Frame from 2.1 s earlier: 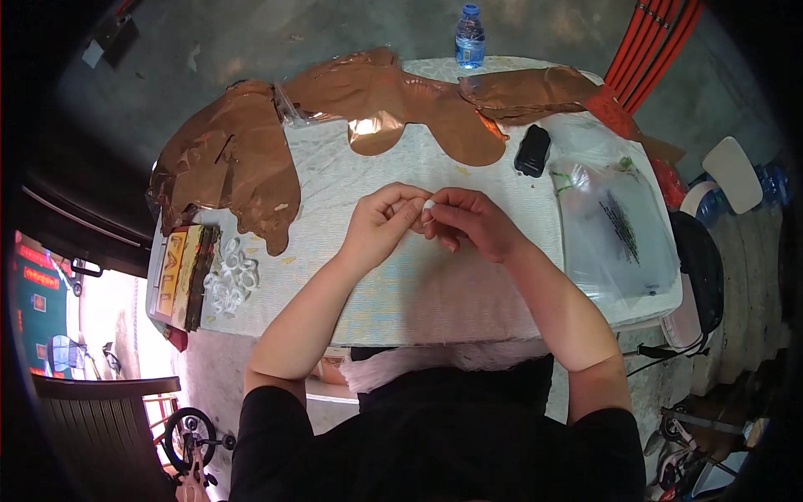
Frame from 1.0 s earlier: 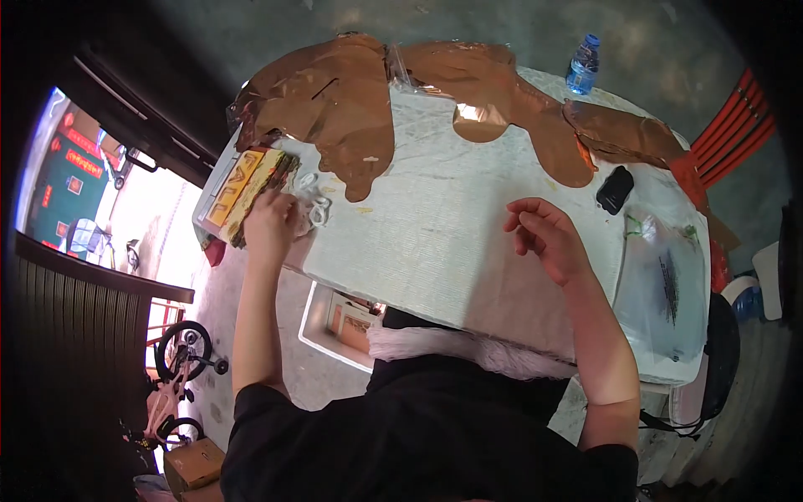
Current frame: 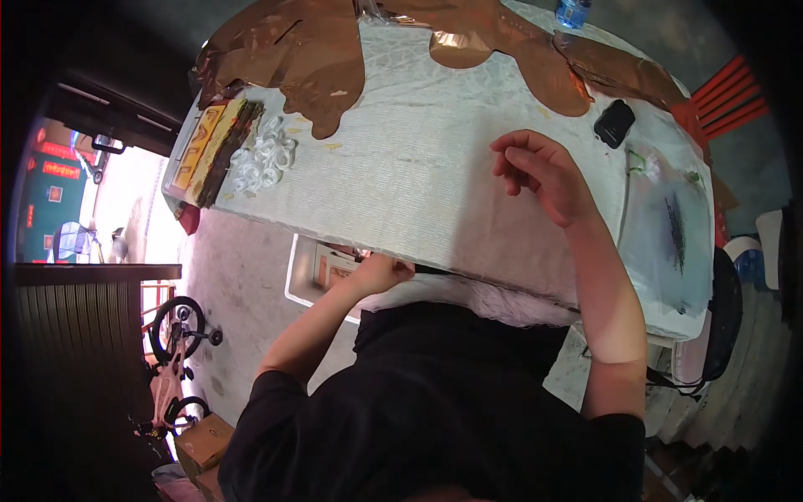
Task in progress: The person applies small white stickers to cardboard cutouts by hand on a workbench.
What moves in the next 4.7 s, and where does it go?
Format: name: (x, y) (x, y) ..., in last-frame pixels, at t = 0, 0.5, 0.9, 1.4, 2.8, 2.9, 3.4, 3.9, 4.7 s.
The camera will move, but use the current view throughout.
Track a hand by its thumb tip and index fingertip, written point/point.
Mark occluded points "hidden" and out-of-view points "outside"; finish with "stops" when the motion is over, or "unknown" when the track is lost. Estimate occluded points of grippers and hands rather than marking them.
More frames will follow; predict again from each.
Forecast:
white string: hidden hidden hidden hidden (424, 68) (175, 179) (550, 257) (485, 163) (496, 155)
left hand: (410, 274)/(411, 268) (387, 275)/(388, 274) (383, 265)/(386, 263) (396, 269)/(399, 265) (139, 188)/(142, 189) (129, 202)/(129, 197) (209, 151)/(221, 149) (481, 167)/(485, 148) (487, 153)/(485, 164)
right hand: (514, 152)/(497, 150) (499, 167)/(485, 164) (459, 224)/(452, 220) (462, 221)/(453, 217) (756, 167)/(749, 175) (748, 192)/(737, 203) (620, 147)/(616, 157) (491, 167)/(494, 188) (510, 146)/(496, 160)

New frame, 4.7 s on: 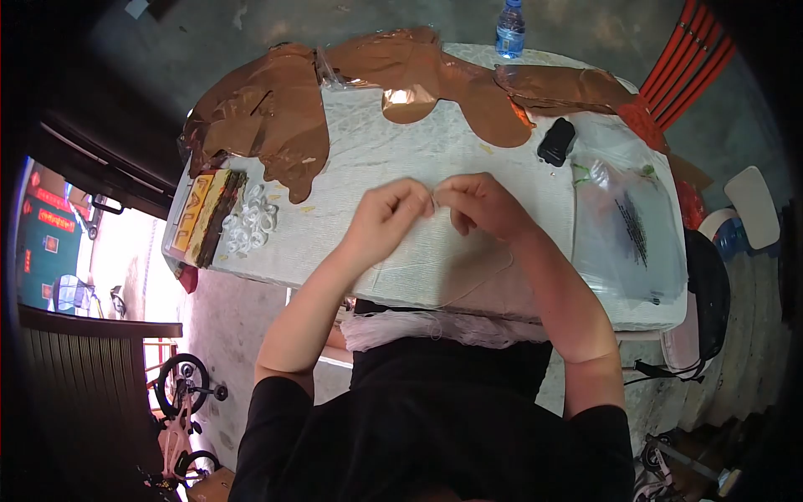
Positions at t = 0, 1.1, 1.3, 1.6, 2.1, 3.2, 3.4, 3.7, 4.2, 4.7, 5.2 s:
white string: (434, 201) (444, 188) (439, 177) (444, 182) (435, 186) (438, 180) (434, 182) (438, 179) (433, 197) (432, 200) hidden
left hand: (425, 201)/(427, 209) (433, 185)/(436, 198) (440, 199)/(439, 210) (431, 182)/(434, 192) (426, 173)/(429, 180) (427, 191)/(440, 193) (422, 195)/(437, 196) (419, 194)/(435, 192) (429, 203)/(435, 192) (423, 202)/(421, 202) (233, 201)/(234, 201)
right hand: (445, 190)/(435, 205) (454, 181)/(444, 195) (456, 173)/(442, 188) (456, 178)/(439, 189) (444, 195)/(439, 208) (449, 183)/(431, 182) (442, 192)/(428, 185) (442, 194)/(431, 184) (440, 204)/(436, 211) (440, 191)/(448, 181) (436, 197)/(435, 187)

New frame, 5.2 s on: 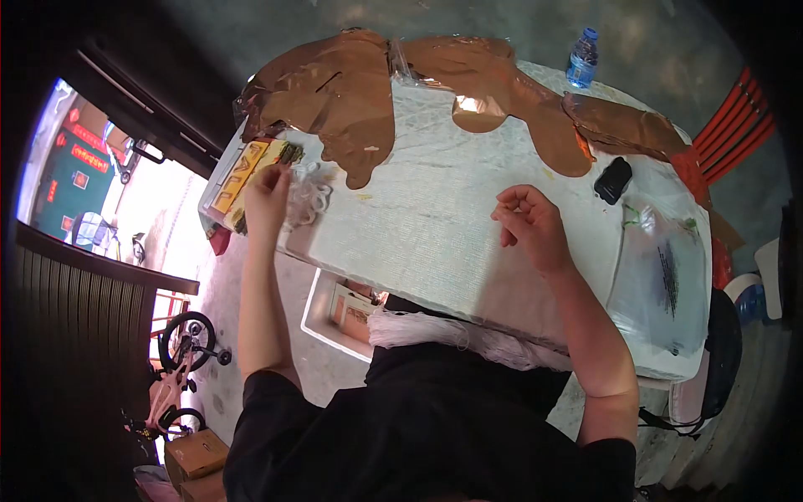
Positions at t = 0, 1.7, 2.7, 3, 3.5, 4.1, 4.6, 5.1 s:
white string: hidden hidden (575, 152) (470, 167) (235, 269) (466, 234) (504, 227) (501, 216)
left hand: (290, 174)/(290, 173) (402, 312)/(404, 310) (462, 244)/(474, 250) (209, 208)/(215, 216) (184, 220)/(186, 223) (463, 232)/(472, 211) (496, 242)/(494, 242) (497, 237)/(492, 243)

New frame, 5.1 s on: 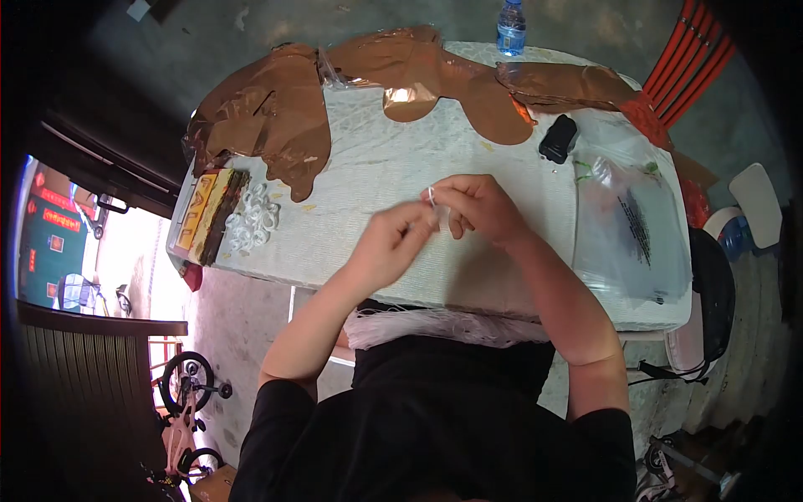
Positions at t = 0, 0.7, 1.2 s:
left hand: (431, 220)/(429, 227) (427, 213)/(427, 228) (416, 200)/(419, 213)

